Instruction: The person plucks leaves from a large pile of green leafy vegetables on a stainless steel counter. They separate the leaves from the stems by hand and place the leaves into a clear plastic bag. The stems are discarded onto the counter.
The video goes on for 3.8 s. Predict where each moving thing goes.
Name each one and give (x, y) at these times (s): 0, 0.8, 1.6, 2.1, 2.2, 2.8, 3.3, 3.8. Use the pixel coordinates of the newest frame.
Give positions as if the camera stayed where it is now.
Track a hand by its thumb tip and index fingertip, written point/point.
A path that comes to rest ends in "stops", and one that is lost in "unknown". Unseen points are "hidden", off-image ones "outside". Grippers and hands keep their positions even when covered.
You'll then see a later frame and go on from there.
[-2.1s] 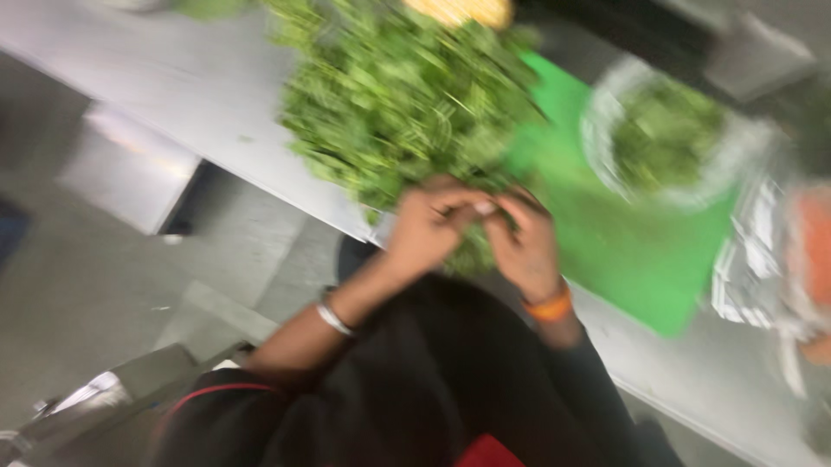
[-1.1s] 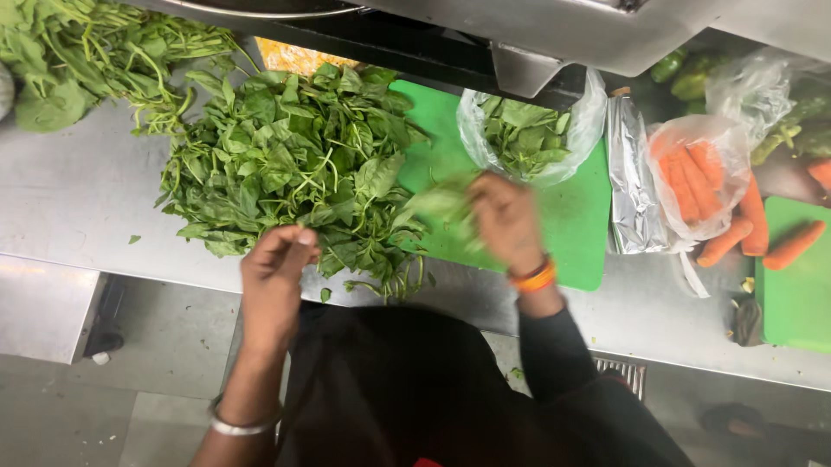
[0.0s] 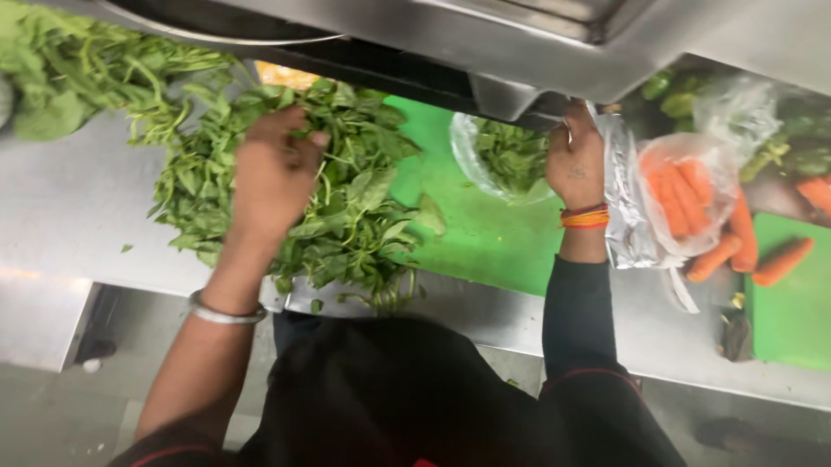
clear plastic bag of leaves: (513, 156) (554, 146) (530, 152) (526, 154) (521, 154) (520, 152) (500, 162) (500, 162)
broad green leaf: (430, 214) (430, 214) (430, 214) (430, 214) (430, 214) (430, 214) (416, 228) (472, 177)
left hand: (317, 139)/(303, 118) (487, 129)/(492, 111) (448, 124)/(448, 117) (469, 115)/(465, 108) (471, 120)/(465, 109) (458, 131)/(456, 119) (375, 159)/(373, 139) (285, 244)/(286, 243)
right hand: (563, 128)/(564, 112) (497, 117)/(503, 93) (626, 127)/(627, 102) (543, 222)/(554, 209) (536, 226)/(533, 226) (491, 151)/(490, 132) (433, 231)/(433, 211) (493, 180)/(494, 163)

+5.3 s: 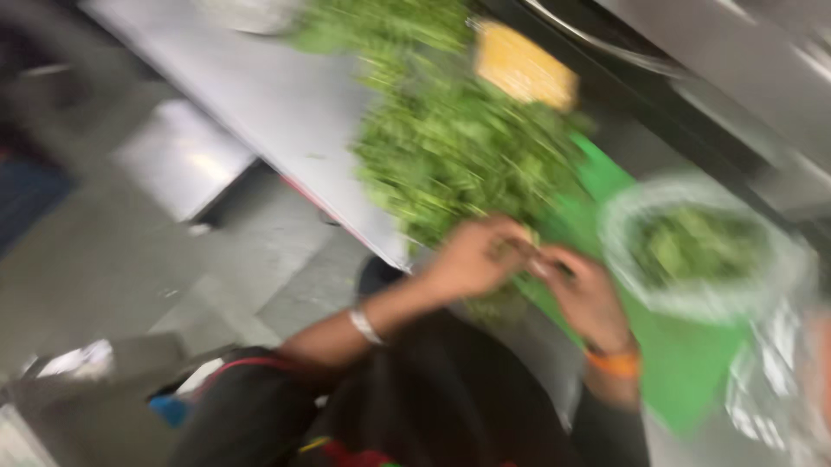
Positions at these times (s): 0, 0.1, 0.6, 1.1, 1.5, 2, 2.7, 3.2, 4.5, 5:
leafy green sprig: (530, 254) (520, 246) (509, 254) (521, 265) (546, 274) (529, 276) (517, 294) (557, 268) hidden hidden
leafy green sprig: hidden hidden hidden hidden hidden hidden hidden hidden (548, 238) (595, 259)
left hand: (525, 257)/(525, 248) (519, 255)/(517, 240) (495, 254)/(501, 244) (510, 234)/(515, 237) (536, 258)/(536, 253) (524, 253)/(520, 260) (508, 266)/(511, 272) (494, 283)/(477, 285) (544, 252)/(548, 245) (533, 243)/(534, 240)
right hand: (540, 269)/(534, 261) (532, 263)/(527, 254) (517, 264)/(521, 254) (551, 327)/(546, 332) (555, 275)/(579, 254) (525, 279)/(527, 263) (538, 301)/(518, 300) (550, 256)/(556, 251) (569, 258)/(567, 257) (625, 250)/(613, 259)

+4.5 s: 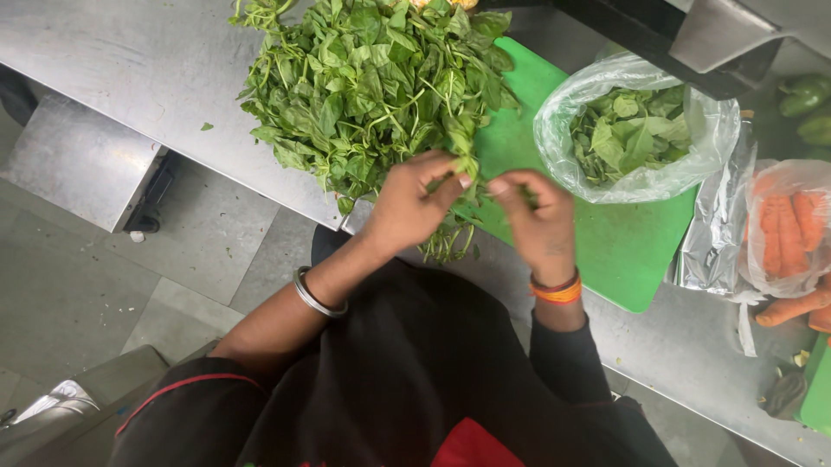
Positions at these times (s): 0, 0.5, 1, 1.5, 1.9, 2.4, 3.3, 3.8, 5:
leafy green sprig: (465, 166) (516, 178) (485, 182) (474, 182) (468, 193) (466, 202) (466, 224) (466, 239) (485, 224)
left hand: (463, 183)/(466, 174) (450, 176)/(450, 172) (465, 183)/(470, 178) (449, 175)/(451, 163) (450, 180)/(455, 166) (445, 172)/(450, 163) (474, 195)/(476, 185) (466, 195)/(457, 204) (437, 167)/(441, 178)
right hand: (490, 183)/(489, 182) (544, 162)/(534, 174) (493, 195)/(501, 188) (501, 215)/(513, 192) (487, 183)/(494, 176) (487, 186)/(488, 179) (481, 190)/(477, 191) (482, 219)/(480, 219) (530, 200)/(529, 210)

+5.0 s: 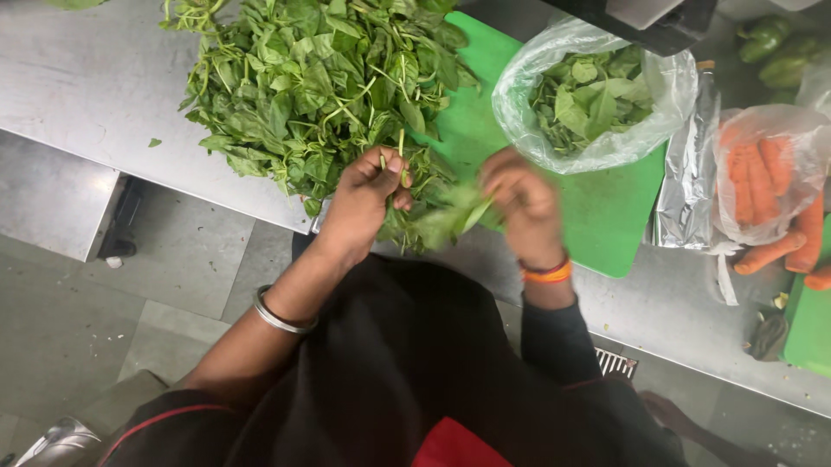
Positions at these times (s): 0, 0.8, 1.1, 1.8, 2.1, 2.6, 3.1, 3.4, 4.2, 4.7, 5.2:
leafy green sprig: hidden (420, 223) (416, 222) (432, 237) (421, 227) (434, 176) (424, 188) (382, 194) (409, 177) (416, 172) (411, 151)
left hand: (401, 161)/(407, 172) (419, 165)/(432, 155) (418, 167)/(429, 153) (436, 194)/(434, 193) (419, 189)/(420, 186) (407, 163)/(411, 150) (413, 158)/(404, 159) (384, 165)/(388, 160) (402, 127)/(399, 128) (422, 142)/(413, 145) (404, 141)/(404, 131)
right hand: (498, 185)/(500, 194) (414, 201)/(420, 177) (417, 205)/(418, 184) (450, 216)/(432, 198) (435, 219)/(416, 188) (475, 166)/(476, 166) (438, 211)/(448, 206) (411, 213)/(423, 207) (527, 180)/(523, 174) (411, 181)/(427, 148) (417, 175)/(418, 167)

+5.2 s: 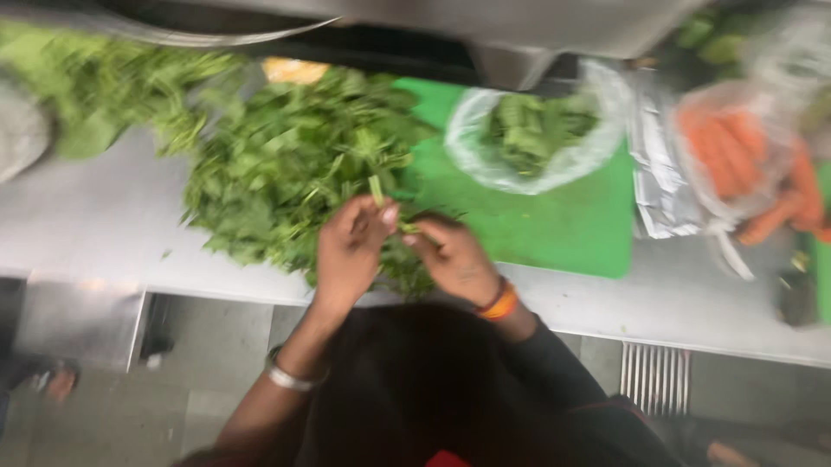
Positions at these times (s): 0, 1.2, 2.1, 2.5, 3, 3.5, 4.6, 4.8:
leafy green sprig: (396, 227) (343, 216) hidden hidden hidden hidden hidden hidden
leafy green sprig: hidden hidden (426, 198) (454, 215) (416, 234) (412, 263) (412, 277) (417, 283)
left hand: (387, 221)/(386, 212) (350, 242)/(357, 238) (372, 226)/(361, 211) (406, 225)/(409, 207) (408, 235)/(409, 216) (395, 232)/(397, 224) (408, 269)/(408, 264) (416, 281)/(420, 284)
right hand: (407, 246)/(407, 238) (518, 160)/(512, 161) (460, 186)/(457, 181) (472, 207)/(469, 189) (437, 219)/(435, 209) (402, 239)/(400, 220) (418, 275)/(417, 273) (442, 296)/(438, 303)

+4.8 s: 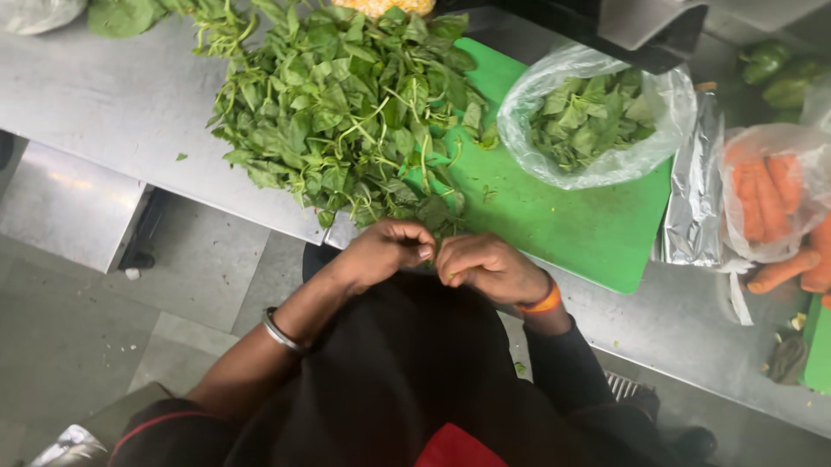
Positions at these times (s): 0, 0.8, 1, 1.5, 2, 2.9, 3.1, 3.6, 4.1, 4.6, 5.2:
green stem with few leaves: hidden hidden hidden hidden hidden hidden hidden (453, 192) (435, 176) (459, 170) (435, 161)
left hand: (433, 250)/(436, 253) (391, 219)/(399, 206) (397, 216)/(401, 203) (405, 209)/(418, 190) (393, 199)/(407, 189) (440, 222)/(436, 213) (435, 201)/(432, 186) (449, 190)/(453, 193) (421, 171)/(433, 165) (438, 182)/(437, 174) (433, 182)/(431, 187)
right hand: (458, 272)/(453, 278) (436, 175)/(437, 171) (468, 174)/(466, 171) (447, 211)/(452, 191) (481, 194)/(483, 186) (490, 191)/(491, 180) (482, 195)/(480, 184) (461, 198)/(461, 193) (470, 223)/(471, 224) (456, 176)/(459, 171) (491, 175)/(483, 156)

